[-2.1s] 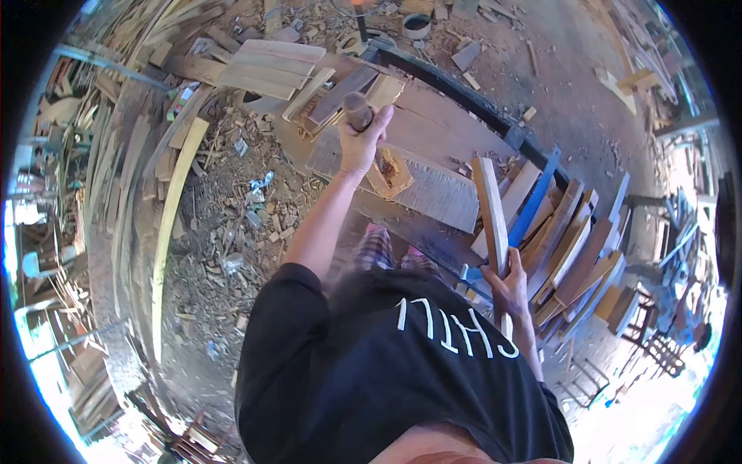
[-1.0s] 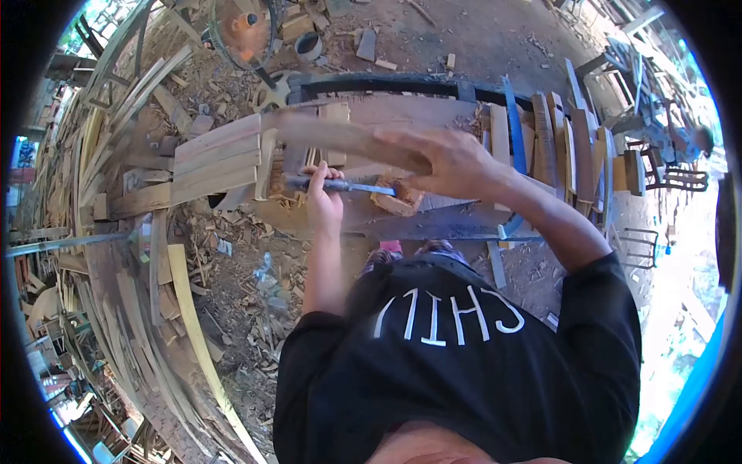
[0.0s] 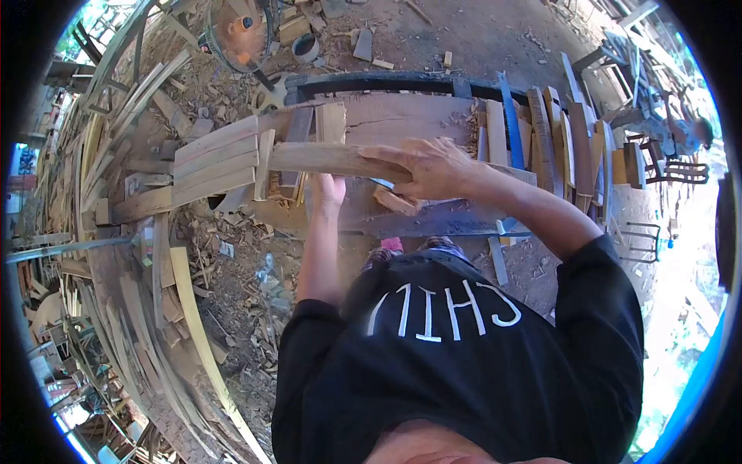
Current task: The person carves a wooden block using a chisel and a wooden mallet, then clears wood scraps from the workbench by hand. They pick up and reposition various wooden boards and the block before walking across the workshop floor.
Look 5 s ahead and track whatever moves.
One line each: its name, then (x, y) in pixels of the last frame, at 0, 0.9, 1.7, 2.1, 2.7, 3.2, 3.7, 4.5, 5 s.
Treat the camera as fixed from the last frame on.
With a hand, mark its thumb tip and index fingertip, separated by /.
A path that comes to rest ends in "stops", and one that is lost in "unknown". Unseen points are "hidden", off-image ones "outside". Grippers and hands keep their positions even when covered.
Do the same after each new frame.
wooden-handled chisel: (373, 180) (398, 206) (312, 280) (323, 263) (390, 197) (376, 161) (383, 146) (435, 152) (444, 165)
long wooden stick used as mallet: (388, 165) (486, 172) (415, 211) (431, 194) (493, 179) (492, 152) (458, 137) (499, 134) (546, 130)
small hollowed wooden block: (398, 198) (412, 192) (269, 255) (287, 225) (394, 182) stops
left hand: (322, 150)/(325, 139) (402, 214)/(403, 193) (264, 266)/(274, 265) (279, 237)/(286, 240) (394, 198)/(391, 183) (388, 135)/(379, 149) (402, 125)/(398, 140) (457, 135)/(446, 138) (478, 157)/(470, 152)
right hand: (401, 190)/(365, 149) (481, 192)/(484, 153) (432, 224)/(411, 201) (451, 215)/(430, 187) (495, 206)/(500, 169) (493, 182)/(496, 148) (482, 177)/(475, 127) (514, 175)/(510, 137) (538, 170)/(538, 137)

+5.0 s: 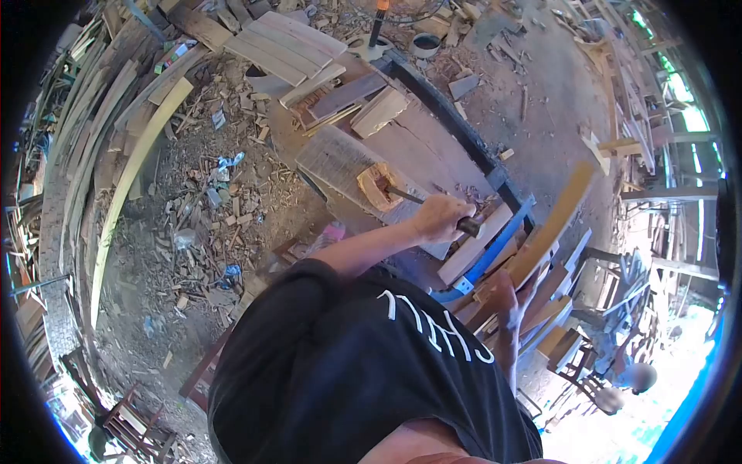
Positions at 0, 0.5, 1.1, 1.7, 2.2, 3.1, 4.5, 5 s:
wooden-handled chisel: (436, 209) (438, 199) (433, 210) (433, 205) (427, 199) (430, 200) (400, 153) (366, 168)
long wooden stick used as mallet: (531, 253) (526, 259) (515, 235) (555, 283) (482, 230) (552, 259) (483, 169) (430, 159)
left hand: (464, 227)/(463, 217) (461, 210)/(454, 200) (458, 232)/(457, 223) (457, 220)/(451, 208) (455, 213)/(446, 200) (455, 214)/(454, 201) (417, 158)/(412, 153) (385, 157)/(373, 153)
right hand: (500, 273)/(521, 253) (505, 286)/(533, 263) (478, 271)/(494, 257) (496, 296)/(527, 266) (456, 271)/(480, 257) (513, 280)/(539, 259) (456, 216)/(481, 189) (433, 195)/(452, 167)

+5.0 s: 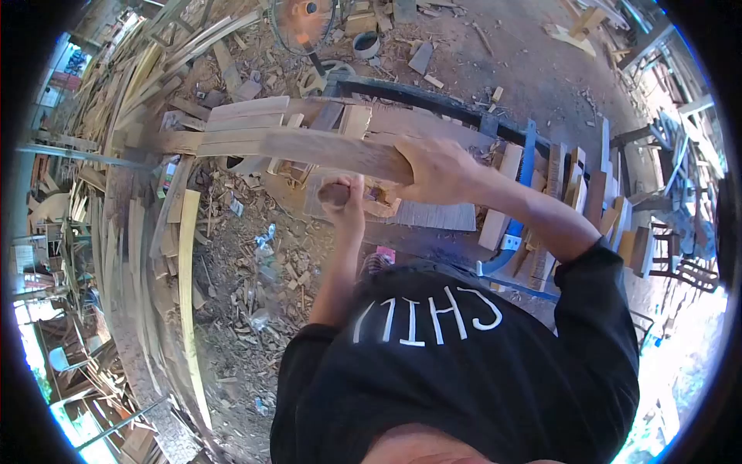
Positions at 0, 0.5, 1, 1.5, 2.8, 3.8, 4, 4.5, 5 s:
wooden-handled chisel: (344, 195) (326, 213) (338, 196) (315, 200) (339, 172) (346, 179) (356, 175) (336, 171) (335, 172)
long wooden stick used as mallet: (377, 161) (368, 162) (372, 148) (334, 166) (347, 136) (381, 165) (359, 132) (397, 128) (354, 149)
left hand: (354, 177)/(342, 180) (317, 198)/(308, 205) (346, 179)/(333, 181) (343, 185)/(323, 172) (361, 169)/(354, 160) (368, 165)/(366, 161) (372, 159)/(364, 150) (332, 146)/(323, 155) (365, 159)/(358, 162)
right hand: (397, 190)/(402, 154) (389, 192)/(384, 155) (383, 183)/(358, 117) (378, 205)/(329, 149) (386, 187)/(355, 127) (411, 190)/(378, 150) (412, 178)/(378, 124) (412, 164)/(400, 113) (411, 178)/(374, 127)

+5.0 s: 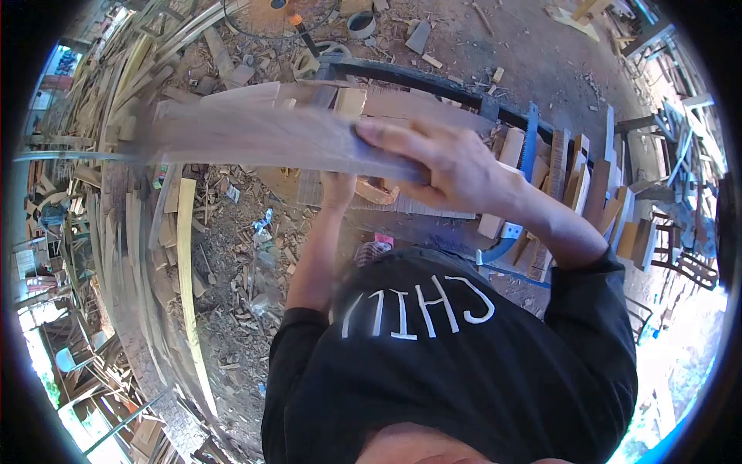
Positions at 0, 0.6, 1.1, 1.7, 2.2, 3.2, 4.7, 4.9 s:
wooden-handled chisel: (327, 162) (326, 163) (330, 162) (336, 159) (339, 161) (340, 153) (346, 161) (350, 160)
long wooden stick used as mallet: (342, 145) (378, 152) (327, 138) (381, 148) (379, 138) (394, 133) (372, 131) (374, 143)
left hand: (358, 150)/(350, 152) (321, 145)/(317, 145) (358, 147)/(350, 142) (352, 144)/(343, 145) (357, 142)/(347, 153) (355, 131)/(349, 144) (363, 147)/(355, 150) (367, 150)/(360, 147)
right hand: (406, 175)/(363, 122) (418, 191)/(390, 139) (415, 202)/(387, 126) (424, 184)/(396, 133) (414, 188)/(394, 122) (429, 192)/(417, 129) (416, 190)/(413, 133) (422, 192)/(405, 134)

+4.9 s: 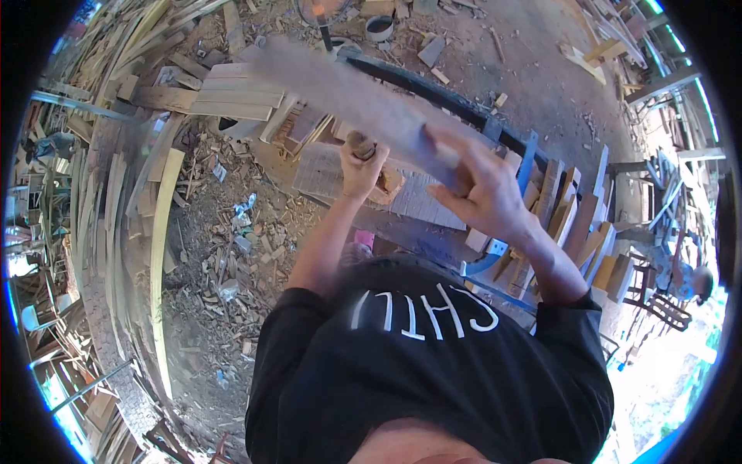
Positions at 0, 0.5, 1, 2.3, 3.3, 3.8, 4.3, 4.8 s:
wooden-handled chisel: (364, 150) (359, 135) (367, 145) (379, 140) (422, 181) (413, 197) (356, 145) (583, 168)
long wooden stick used as mallet: (406, 133) (438, 121) (418, 151) (442, 124) (552, 191) (589, 231) (612, 216) (601, 252)
left hand: (382, 144)/(376, 139) (383, 125)/(368, 132) (391, 137)/(378, 146) (400, 140)/(396, 138) (444, 184)/(431, 173) (441, 191)/(424, 190) (204, 165)/(293, 56) (580, 197)/(612, 160)
right hand: (441, 188)/(438, 131) (451, 183)/(459, 123) (444, 202)/(440, 152) (451, 193)/(472, 125) (523, 234)/(551, 198) (551, 236)/(564, 203) (594, 208)/(605, 196) (583, 254)/(591, 259)

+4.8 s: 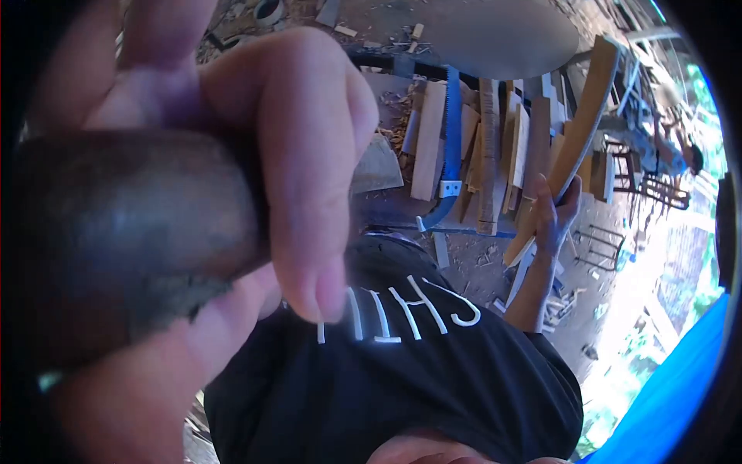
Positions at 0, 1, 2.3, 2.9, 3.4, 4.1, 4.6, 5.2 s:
wooden-handled chisel: (174, 226) (573, 214) hidden (286, 170) (270, 167) (305, 176) (343, 184) (329, 177)
long wooden stick used as mallet: (565, 168) (636, 267) hidden (471, 246) (410, 209) (372, 152) (406, 172) (397, 165)
right hand: (541, 178)/(554, 179) (638, 264)/(651, 226) (359, 195)/(349, 143) (461, 246)/(478, 230) (401, 236)/(423, 211) (384, 224)/(383, 167) (413, 224)/(421, 166) (414, 232)/(415, 177)

